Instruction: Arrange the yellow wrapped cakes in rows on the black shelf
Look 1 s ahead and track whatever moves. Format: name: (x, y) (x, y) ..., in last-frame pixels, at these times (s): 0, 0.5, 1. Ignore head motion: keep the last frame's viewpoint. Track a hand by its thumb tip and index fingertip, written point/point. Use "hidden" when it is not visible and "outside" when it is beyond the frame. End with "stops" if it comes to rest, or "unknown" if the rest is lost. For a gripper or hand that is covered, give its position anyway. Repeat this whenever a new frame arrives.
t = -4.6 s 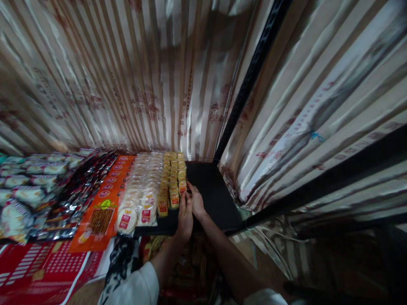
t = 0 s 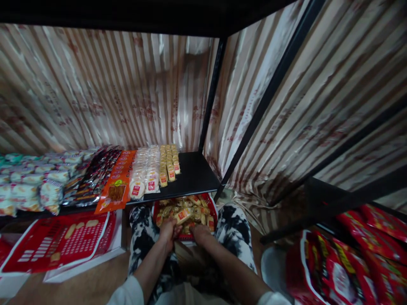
yellow wrapped cake: (183, 216) (186, 205) (194, 179)
left hand: (176, 220)/(175, 218) (179, 210)/(177, 208) (191, 184)/(188, 183)

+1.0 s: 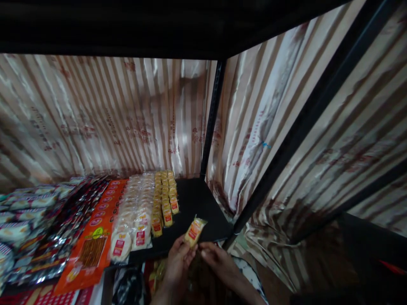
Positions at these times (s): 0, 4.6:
yellow wrapped cake: (195, 231) (177, 178)
left hand: (191, 241)/(188, 237) (190, 281)/(187, 271)
right hand: (201, 243)/(196, 238) (199, 278)/(195, 269)

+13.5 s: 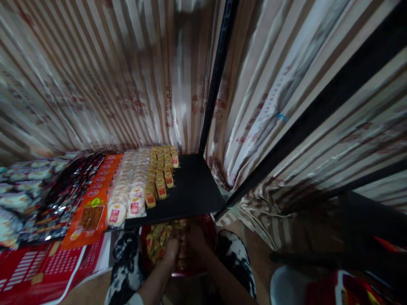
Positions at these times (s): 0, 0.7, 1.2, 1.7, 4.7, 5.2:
yellow wrapped cake: hidden hidden hidden (185, 246) (176, 164) (176, 164)
right hand: (187, 229)/(182, 224) (187, 221)/(182, 221) (188, 234)/(184, 231) (188, 248)/(183, 244) (192, 241)/(189, 233) (193, 242)/(187, 237)

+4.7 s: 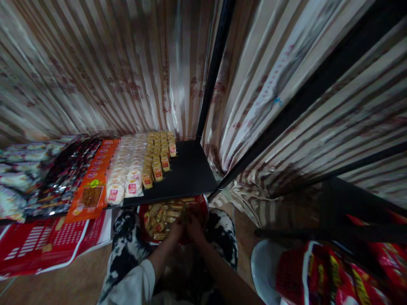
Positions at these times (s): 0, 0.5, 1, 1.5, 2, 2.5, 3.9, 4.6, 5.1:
yellow wrapped cake: hidden hidden hidden (180, 204) (183, 165) (174, 151) stops
right hand: (186, 219)/(184, 213) (187, 220)/(182, 216) (186, 222)/(181, 208) (185, 209)/(182, 204) (184, 170)/(184, 166) (177, 156)/(176, 154) (179, 165)/(178, 160) (164, 220)/(158, 217) (159, 210)/(156, 210)

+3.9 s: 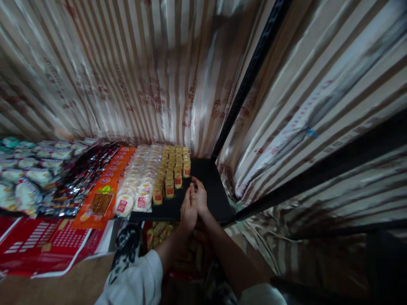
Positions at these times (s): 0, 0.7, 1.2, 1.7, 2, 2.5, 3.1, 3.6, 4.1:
yellow wrapped cake: hidden hidden hidden (166, 235) (181, 235) (196, 211) (191, 177) (187, 174) (186, 174)
right hand: (192, 185)/(192, 178) (169, 245)/(162, 240) (164, 232)/(161, 231) (173, 232)/(169, 235) (183, 242)/(181, 235) (193, 216)/(194, 211) (192, 180)/(193, 174) (189, 177)/(189, 170) (188, 178)/(188, 173)

